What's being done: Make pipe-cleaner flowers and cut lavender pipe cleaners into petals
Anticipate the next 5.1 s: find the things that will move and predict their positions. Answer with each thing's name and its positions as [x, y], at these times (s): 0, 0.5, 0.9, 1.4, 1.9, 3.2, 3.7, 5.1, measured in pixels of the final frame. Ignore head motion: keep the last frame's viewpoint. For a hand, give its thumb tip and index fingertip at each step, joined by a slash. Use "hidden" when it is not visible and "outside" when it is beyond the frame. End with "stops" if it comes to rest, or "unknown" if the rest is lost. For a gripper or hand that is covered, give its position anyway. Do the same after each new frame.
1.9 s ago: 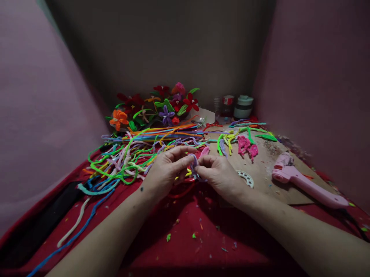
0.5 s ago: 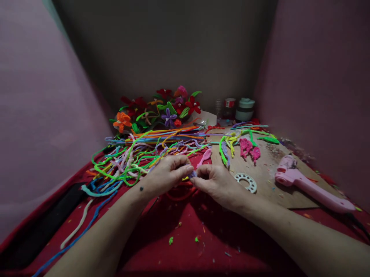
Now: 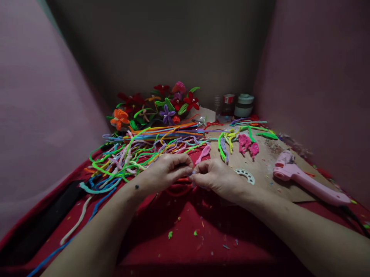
lavender pipe-cleaner petal: [193, 173] [189, 166] [191, 165] [193, 168] [195, 167] [192, 156] [191, 154] [201, 158]
left hand: [193, 171]/[192, 176] [194, 166]/[192, 168] [197, 170]/[194, 172] [195, 157]/[189, 165] [192, 155]/[188, 161] [194, 159]/[193, 159] [194, 157]/[192, 164] [197, 164]/[196, 170]
right hand: [191, 179]/[200, 184] [192, 173]/[198, 182] [194, 177]/[198, 184] [194, 174]/[198, 182] [193, 172]/[198, 176] [192, 168]/[197, 176] [193, 168]/[196, 173] [201, 167]/[202, 163]

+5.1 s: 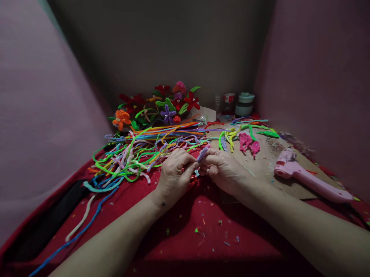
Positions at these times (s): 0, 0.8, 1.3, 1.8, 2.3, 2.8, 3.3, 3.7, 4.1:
left hand: [198, 162]/[197, 168] [201, 165]/[196, 170] [199, 165]/[197, 170] [197, 160]/[194, 165] [196, 159]/[197, 156] [199, 162]/[200, 169] [198, 169]/[196, 174] [201, 173]/[203, 168] [198, 164]/[200, 168]
right hand: [201, 165]/[203, 161] [201, 156]/[200, 159] [197, 158]/[199, 161] [197, 161]/[201, 165] [199, 156]/[203, 159] [199, 158]/[200, 159] [200, 161]/[201, 162] [201, 158]/[204, 160] [200, 157]/[203, 160]

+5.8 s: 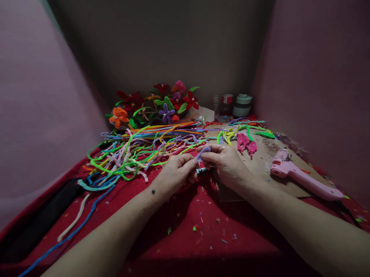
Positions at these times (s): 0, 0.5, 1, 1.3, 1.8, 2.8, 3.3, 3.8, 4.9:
left hand: [200, 161]/[198, 172] [200, 163]/[199, 173] [198, 166]/[199, 167] [199, 163]/[194, 168] [198, 161]/[194, 165] [199, 164]/[197, 169] [194, 167]/[192, 171] [197, 161]/[196, 169] [200, 162]/[197, 172]
right hand: [202, 156]/[200, 156] [201, 160]/[199, 153] [200, 164]/[200, 157] [197, 165]/[198, 156] [201, 149]/[202, 152] [197, 159]/[200, 162] [199, 155]/[203, 159] stops

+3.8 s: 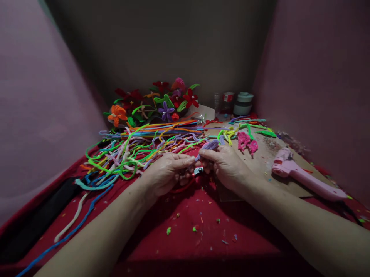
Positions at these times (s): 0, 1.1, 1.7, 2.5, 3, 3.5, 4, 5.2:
lavender pipe-cleaner petal: [204, 149] [205, 149] [200, 153] stops
right hand: [201, 153]/[204, 158] [199, 152]/[203, 158] [208, 140]/[207, 150] [206, 141]/[206, 149] [203, 147]/[206, 153] [204, 144]/[203, 149] [204, 148]/[206, 155] [203, 153]/[206, 160]

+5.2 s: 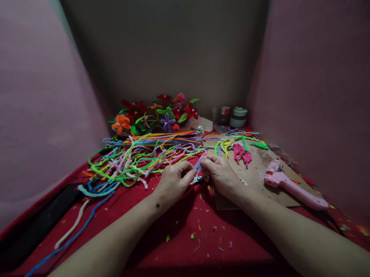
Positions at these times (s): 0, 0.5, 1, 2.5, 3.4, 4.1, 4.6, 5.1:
lavender pipe-cleaner petal: [199, 164] [198, 166] [199, 166] [196, 166] [196, 156] [221, 147] stops
left hand: [197, 170]/[195, 178] [196, 173]/[195, 179] [195, 171]/[196, 178] [195, 166]/[194, 175] [194, 163]/[193, 167] [228, 151]/[221, 154] [222, 155]/[218, 157] [221, 153]/[222, 155]
right hand: [202, 163]/[205, 170] [202, 166]/[203, 172] [200, 166]/[202, 173] [202, 153]/[207, 168] [196, 160]/[197, 167] [184, 202]/[190, 206] [184, 200]/[188, 203] [184, 198]/[187, 202]

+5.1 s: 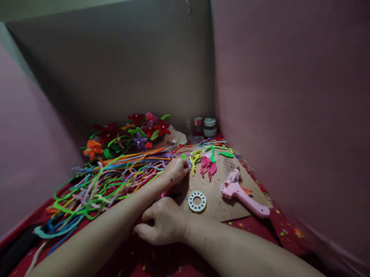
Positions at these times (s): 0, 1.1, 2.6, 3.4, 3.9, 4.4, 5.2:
long lavender pipe cleaner: hidden hidden [167, 158] [134, 152] [150, 172] [160, 169] [168, 159]
left hand: [188, 170]/[189, 172] [157, 175]/[156, 176] [162, 163]/[165, 164] [133, 155]/[136, 155] [147, 176]/[151, 173] [154, 181]/[159, 172] [146, 173]/[147, 163]
right hand: [135, 232]/[142, 234] [133, 238]/[149, 239] [131, 231]/[144, 237] [139, 210]/[146, 222] [142, 182]/[141, 175] [147, 179]/[149, 181] [171, 151]/[170, 165]

